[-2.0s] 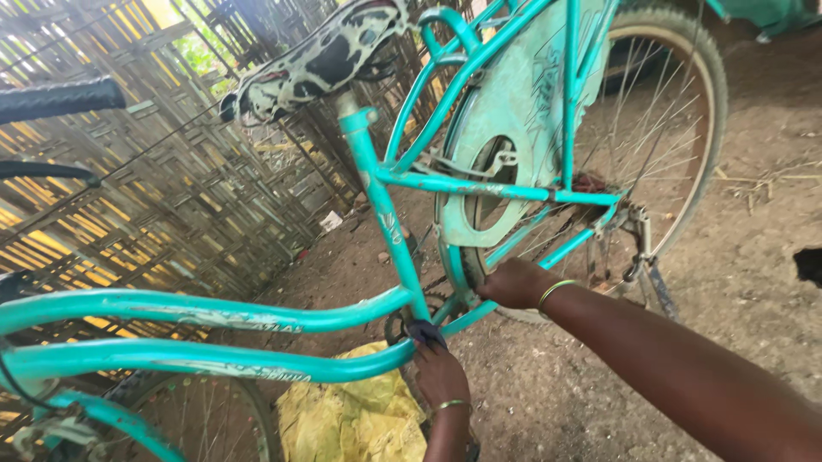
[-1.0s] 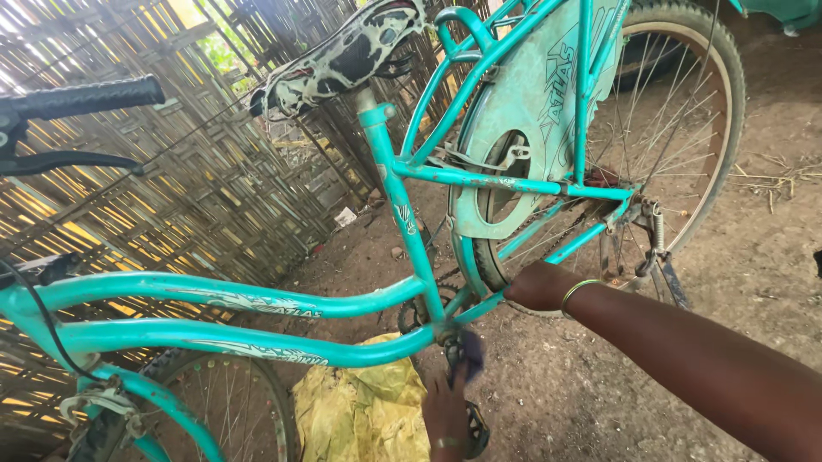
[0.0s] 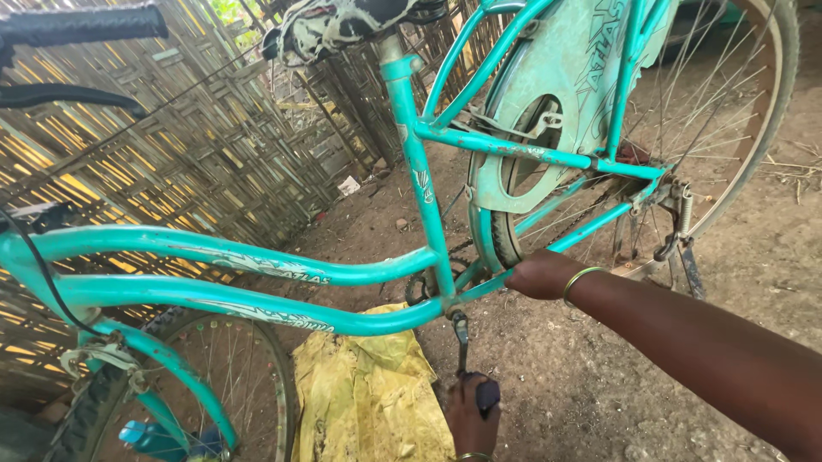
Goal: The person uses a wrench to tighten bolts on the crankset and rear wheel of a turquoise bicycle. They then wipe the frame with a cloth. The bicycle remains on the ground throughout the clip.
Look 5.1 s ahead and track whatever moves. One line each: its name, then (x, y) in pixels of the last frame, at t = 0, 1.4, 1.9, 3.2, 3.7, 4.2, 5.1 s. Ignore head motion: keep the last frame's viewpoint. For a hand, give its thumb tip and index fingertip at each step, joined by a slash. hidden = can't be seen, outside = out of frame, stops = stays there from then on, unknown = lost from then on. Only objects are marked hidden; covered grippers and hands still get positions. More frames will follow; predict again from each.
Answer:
dark purple cloth: (485, 393) (457, 355) (474, 354) (521, 374) (448, 327) (444, 368) (468, 315)
left hand: (496, 403)/(481, 378) (462, 376)/(458, 346) (476, 369)/(477, 347) (505, 374)/(531, 358) (448, 334)/(441, 311) (444, 360)/(439, 355) (480, 334)/(474, 318)
right hand: (520, 287)/(517, 287) (532, 288)/(534, 289) (530, 286)/(533, 288) (534, 286)/(540, 287) (530, 291)/(534, 294) (529, 292)/(535, 295) (536, 288)/(542, 290)

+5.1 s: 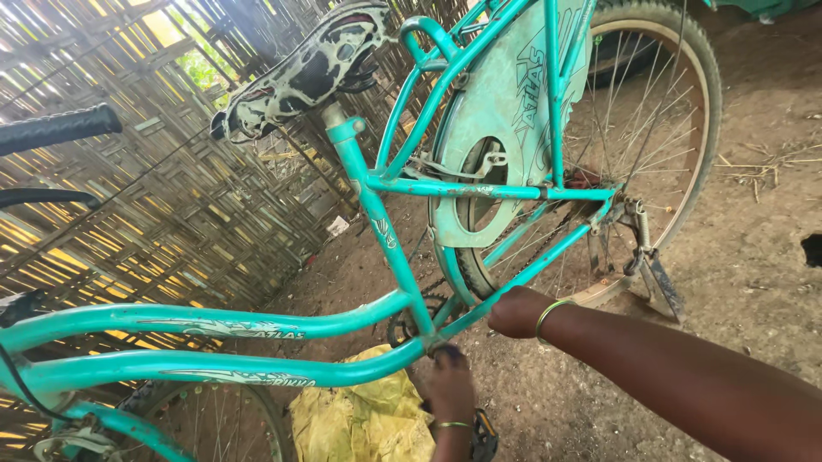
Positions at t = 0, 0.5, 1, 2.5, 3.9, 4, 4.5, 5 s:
dark purple cloth: (447, 355) (453, 388) (474, 425) (429, 354) (395, 301) (383, 307) (208, 325) (242, 317)
left hand: (460, 374)/(453, 357) (449, 406)/(450, 373) outside/(481, 426) (448, 369)/(428, 341) (404, 325)/(403, 298) (382, 329)/(378, 304) (209, 345)/(213, 311) (257, 330)/(255, 313)
right hand: (507, 321)/(513, 323) (508, 330)/(515, 328) (518, 335)/(524, 336) (505, 333)/(512, 332) (514, 327)/(522, 327) (513, 326)/(519, 328) (538, 313)/(536, 314) (379, 299)/(376, 300)

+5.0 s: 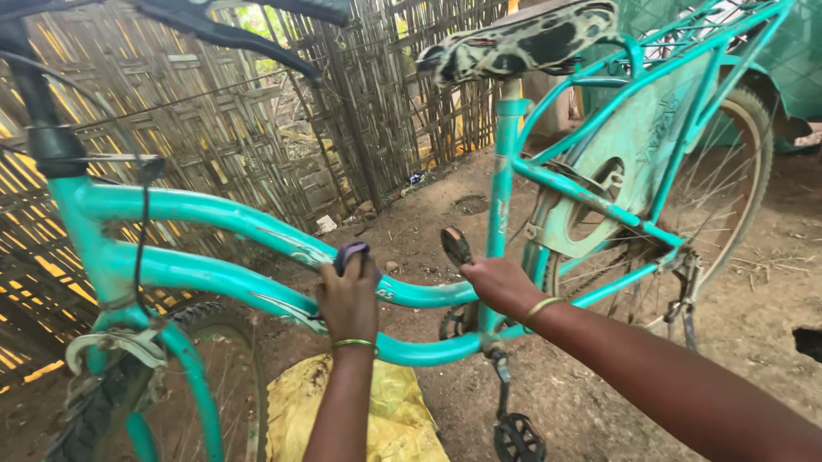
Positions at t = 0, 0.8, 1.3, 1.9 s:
right hand: (478, 280)/(472, 281) (473, 280)/(462, 283) (458, 265)/(452, 270) (462, 276)/(464, 282)

